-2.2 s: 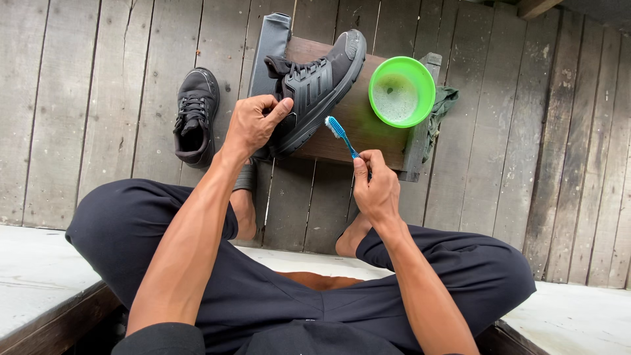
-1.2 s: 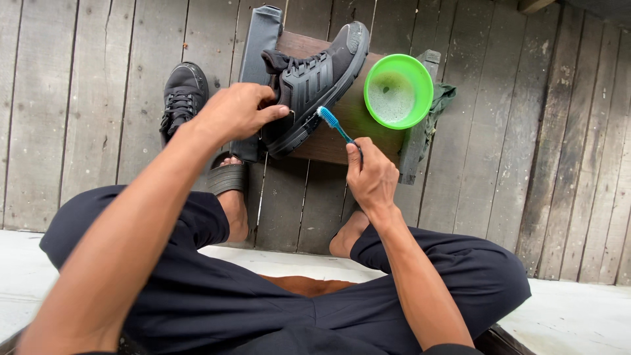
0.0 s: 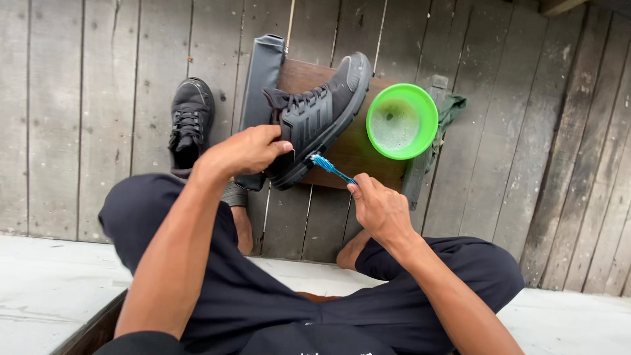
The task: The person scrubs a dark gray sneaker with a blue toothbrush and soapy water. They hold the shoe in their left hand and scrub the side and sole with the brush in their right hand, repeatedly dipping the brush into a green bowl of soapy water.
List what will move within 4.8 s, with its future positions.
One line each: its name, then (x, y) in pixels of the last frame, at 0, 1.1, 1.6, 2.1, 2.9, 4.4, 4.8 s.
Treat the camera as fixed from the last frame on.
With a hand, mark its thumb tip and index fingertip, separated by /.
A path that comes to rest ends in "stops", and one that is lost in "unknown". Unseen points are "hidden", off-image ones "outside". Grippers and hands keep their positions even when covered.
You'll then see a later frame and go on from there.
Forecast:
dark gray sneaker: (317, 118) (315, 138) (314, 140) (317, 139) (315, 138) (315, 138) (317, 131)
blue toothbrush: (336, 172) (336, 176) (342, 169) (335, 179) (337, 177) (340, 180) (330, 188)
left hand: (287, 145)/(281, 149) (289, 160)/(280, 151) (286, 162)/(276, 139) (289, 161)/(274, 152) (285, 174)/(279, 158) (286, 169)/(281, 151) (288, 161)/(280, 150)
right hand: (350, 188)/(358, 187) (345, 189)/(352, 189) (349, 185)/(355, 185) (345, 191)/(350, 195) (344, 192)/(351, 196) (348, 194)/(353, 196) (339, 201)/(345, 205)

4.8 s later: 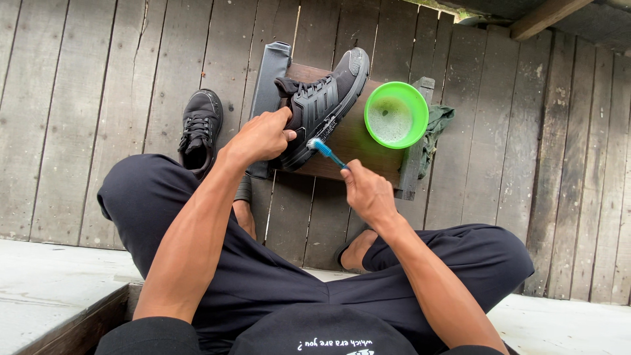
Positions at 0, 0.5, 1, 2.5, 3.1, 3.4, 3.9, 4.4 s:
blue toothbrush: (334, 159) (347, 149) (330, 166) (327, 169) (333, 165) (344, 158) (332, 166) (333, 166)
right hand: (343, 169)/(348, 176) (355, 163)/(360, 167) (338, 177)/(345, 180) (335, 180)/(341, 184) (342, 178)/(352, 182) (350, 171)/(358, 176) (340, 177)/(350, 181) (340, 178)/(349, 182)

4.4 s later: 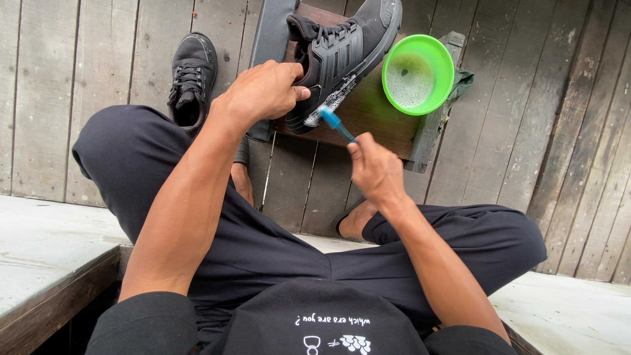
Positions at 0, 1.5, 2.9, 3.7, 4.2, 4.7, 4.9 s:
blue toothbrush: (344, 130) (354, 114) (341, 129) (359, 110) (343, 124) (357, 111) (356, 115)
left hand: (305, 92)/(288, 91) (301, 87)/(294, 63) (298, 85)/(293, 64) (289, 83)/(284, 67) (304, 84)/(296, 75) (296, 86)/(288, 85) (299, 92)/(291, 83)
right hand: (351, 145)/(360, 149) (364, 127)/(367, 135) (348, 141)/(354, 144) (366, 124)/(370, 130) (351, 137)/(357, 141) (364, 125)/(367, 131) (361, 127)/(366, 132)

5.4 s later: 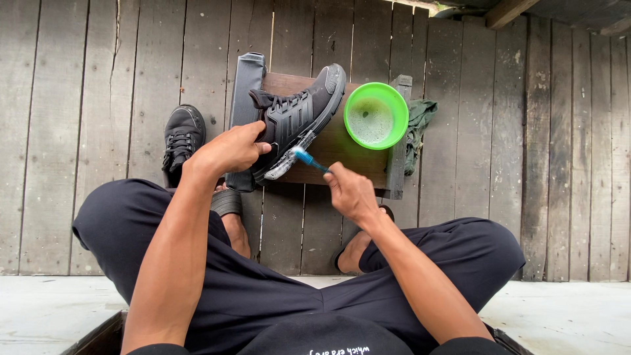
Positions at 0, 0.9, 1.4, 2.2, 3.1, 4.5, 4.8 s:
blue toothbrush: (317, 165) (323, 162) (334, 148) (318, 163) (323, 158) (335, 145) (336, 144)
left hand: (271, 146)/(261, 125) (270, 150)/(261, 132) (269, 150)/(260, 133) (271, 149)/(261, 136) stops
right hand: (326, 175)/(332, 178) (328, 172)/(334, 176) (342, 161)/(346, 165) (326, 174)/(333, 177) (330, 170)/(337, 174) (343, 160)/(347, 163) (344, 159)/(347, 164)

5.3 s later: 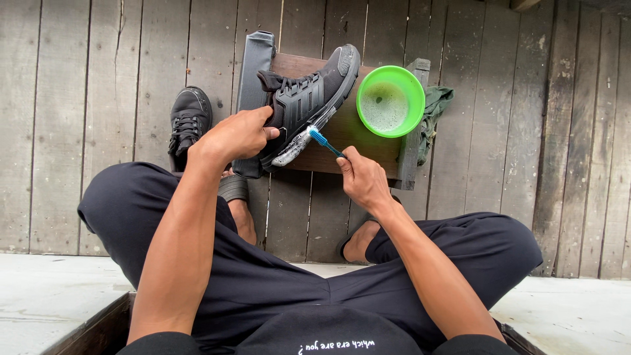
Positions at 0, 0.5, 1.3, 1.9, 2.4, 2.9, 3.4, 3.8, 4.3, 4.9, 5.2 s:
dark gray sneaker: (308, 104) (309, 103) (304, 105) (304, 104) (304, 103) (304, 105) (301, 104) (296, 118) stops
blue toothbrush: (330, 147) (342, 137) (345, 146) (349, 153) (341, 165) (352, 151) (349, 151) (350, 160) (341, 161) stops
left hand: (280, 131)/(270, 117) (281, 124)/(271, 131) (299, 109)/(298, 104) (303, 106)/(305, 90) (301, 103)/(303, 89) (302, 106)/(301, 92) (300, 104)/(299, 91) (292, 115)/(294, 103) (287, 118)/(288, 104) stops
right hand: (338, 159)/(343, 163) (349, 152)/(352, 158) (355, 163)/(354, 171) (361, 168)/(358, 179) (353, 179)/(352, 185) (364, 165)/(362, 171) (363, 166)/(359, 171) (360, 177)/(360, 182) (351, 176)/(348, 185) stops

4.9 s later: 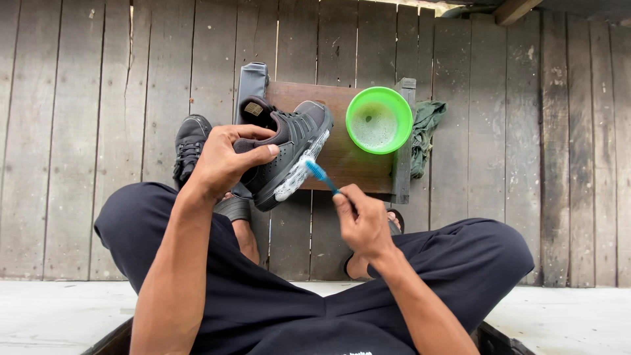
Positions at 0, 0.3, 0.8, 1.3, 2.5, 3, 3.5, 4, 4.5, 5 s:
dark gray sneaker: (285, 149) (284, 148) (282, 147) (282, 147) (280, 145) (275, 140) (277, 140) (281, 146) (282, 149) (283, 151)
blue toothbrush: (329, 182) (327, 180) (318, 190) (330, 171) (337, 155) (330, 161) (329, 160) (325, 168) (314, 195) (325, 181)
left hand: (276, 150)/(279, 137) (274, 147)/(276, 135) (272, 144)/(274, 134) (269, 140)/(273, 131) (264, 137)/(267, 129) (255, 130)/(258, 122) (258, 132)/(262, 125) (265, 138)/(269, 130) (269, 145)/(273, 136) (273, 147)/(277, 139)
right hand: (338, 196)/(337, 205) (337, 194)/(335, 203) (329, 203)/(326, 213) (336, 185)/(335, 194) (343, 168)/(340, 176) (338, 174)/(333, 185) (332, 172)/(329, 182) (334, 182)/(330, 192) (323, 206)/(324, 214) (332, 195)/(333, 200)

